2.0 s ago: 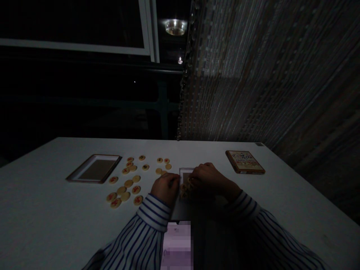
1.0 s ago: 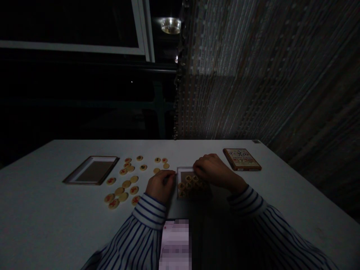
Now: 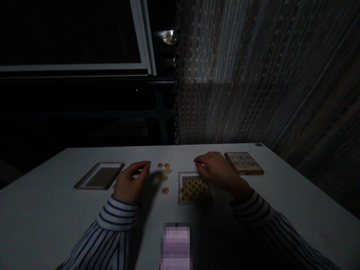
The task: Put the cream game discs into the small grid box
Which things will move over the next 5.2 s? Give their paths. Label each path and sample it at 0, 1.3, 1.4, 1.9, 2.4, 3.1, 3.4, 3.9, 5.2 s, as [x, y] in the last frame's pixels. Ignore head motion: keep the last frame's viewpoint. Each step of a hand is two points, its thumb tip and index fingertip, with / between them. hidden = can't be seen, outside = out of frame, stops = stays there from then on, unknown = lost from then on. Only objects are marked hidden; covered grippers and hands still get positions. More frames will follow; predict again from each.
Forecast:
cream disc with black character: [147, 173] [147, 173] [147, 173] [147, 173] [147, 172] [144, 169] [144, 171] [146, 173] [170, 174]
left hand: [150, 166]/[150, 164] [135, 180]/[138, 173] [139, 183]/[141, 175] [140, 183]/[142, 177] [138, 181]/[142, 177] [137, 177]/[141, 170] [137, 174]/[142, 170] [141, 174]/[144, 171] [168, 174]/[169, 171]
right hand: [198, 164]/[195, 163] [161, 168]/[159, 166] [156, 167]/[155, 167] [147, 174]/[148, 172] [147, 174]/[148, 172] [144, 173]/[145, 169] [143, 175]/[144, 169] [146, 178]/[146, 172] [170, 180]/[170, 172]

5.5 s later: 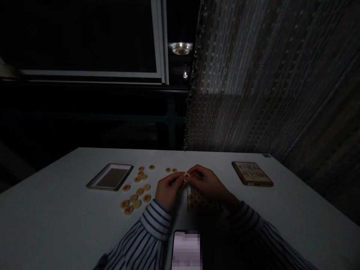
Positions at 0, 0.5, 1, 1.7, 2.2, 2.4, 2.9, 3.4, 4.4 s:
cream disc with black character: [187, 177] [186, 179] [186, 180] [193, 179] [192, 184] [192, 185] [192, 187] stops
left hand: [185, 176]/[186, 173] [185, 181]/[185, 176] [184, 181]/[184, 177] [186, 195]/[189, 193] [188, 197]/[188, 201] [188, 197]/[188, 202] [188, 197]/[189, 201] [188, 197]/[190, 201] [174, 179]/[176, 175]
right hand: [187, 179]/[186, 175] [189, 181]/[184, 177] [187, 184]/[183, 178] [193, 182]/[191, 178] [193, 186]/[191, 185] [193, 188]/[192, 186] [194, 190]/[193, 188] [194, 191]/[193, 192] [194, 174]/[191, 174]

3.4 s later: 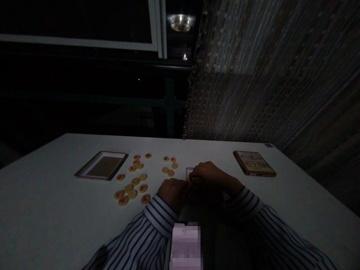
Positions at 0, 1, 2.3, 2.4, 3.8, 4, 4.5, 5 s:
cream disc with red character: [165, 170] hidden [162, 171] [162, 171] [154, 168] [155, 169] [155, 174] [157, 175]
left hand: [188, 187]/[189, 191] [173, 169]/[175, 165] [155, 173]/[156, 165] [155, 174]/[157, 166] [156, 170]/[156, 165] [156, 170]/[158, 166] [156, 175]/[157, 171] [159, 175]/[159, 174]
right hand: [194, 181]/[192, 181] [195, 164]/[192, 164] [164, 172]/[166, 169] [163, 172]/[166, 169] [155, 166]/[157, 167] [156, 166]/[157, 168] [165, 156]/[163, 155] [170, 165]/[169, 164]

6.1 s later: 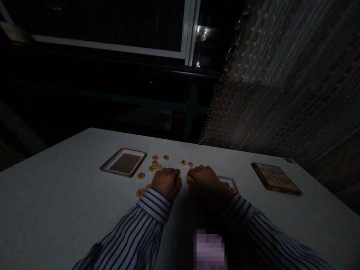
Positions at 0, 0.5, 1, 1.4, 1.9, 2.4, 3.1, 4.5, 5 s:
cream disc with black character: [188, 178] [187, 175] [186, 172] [185, 174] [185, 174] [186, 174] [193, 178] [214, 180] [216, 180]
left hand: [180, 178]/[180, 173] [180, 179]/[182, 172] [184, 179]/[183, 168] [186, 177]/[185, 169] [186, 177]/[185, 171] [186, 177]/[186, 171] [193, 182]/[193, 174] [213, 185]/[212, 177] [216, 185]/[214, 178]
right hand: [189, 180]/[191, 178] [188, 175]/[187, 175] [188, 170]/[185, 175] [189, 170]/[185, 175] [189, 170]/[186, 175] [194, 167]/[192, 172] [212, 171]/[207, 173] [223, 177]/[217, 177] [220, 180]/[215, 179]

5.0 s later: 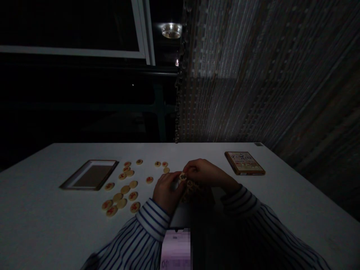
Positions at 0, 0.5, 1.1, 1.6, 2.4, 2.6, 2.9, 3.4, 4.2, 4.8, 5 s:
cream disc with black character: [183, 176] [183, 176] [181, 175] [181, 176] [177, 173] [177, 173] [179, 171] [184, 174] [184, 176] stops
left hand: [184, 181]/[183, 174] [181, 177]/[181, 174] [179, 176]/[179, 174] [179, 176]/[181, 175] [175, 174]/[175, 174] [175, 174]/[175, 173] [174, 174]/[175, 173] [175, 183]/[177, 179] [176, 188]/[179, 185] stops
right hand: [186, 175]/[184, 175] [185, 174]/[182, 175] [185, 175]/[181, 173] [185, 173]/[181, 174] [178, 178]/[175, 170] [178, 179]/[175, 171] [180, 176]/[178, 169] [185, 175]/[185, 173] [184, 177]/[187, 178] [186, 180]/[188, 180] [185, 180]/[188, 180]

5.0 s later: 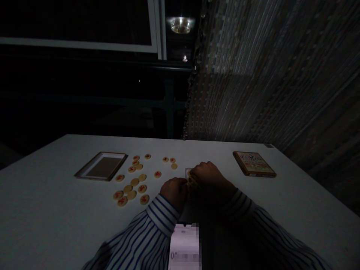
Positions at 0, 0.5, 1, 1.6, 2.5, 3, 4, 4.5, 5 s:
left hand: [185, 185]/[188, 183] [184, 186]/[188, 183] [185, 186]/[188, 183] [184, 185]/[188, 183] [184, 186]/[188, 183] [185, 183]/[188, 181] [173, 169]/[172, 167] [141, 162]/[141, 159] [144, 167]/[144, 164]
right hand: [193, 177]/[196, 177] [192, 179]/[194, 177] [193, 180]/[194, 177] [192, 181]/[193, 177] [192, 182]/[194, 178] [195, 171]/[197, 172] [209, 152]/[205, 151] [207, 153]/[202, 149] [198, 158]/[194, 154]

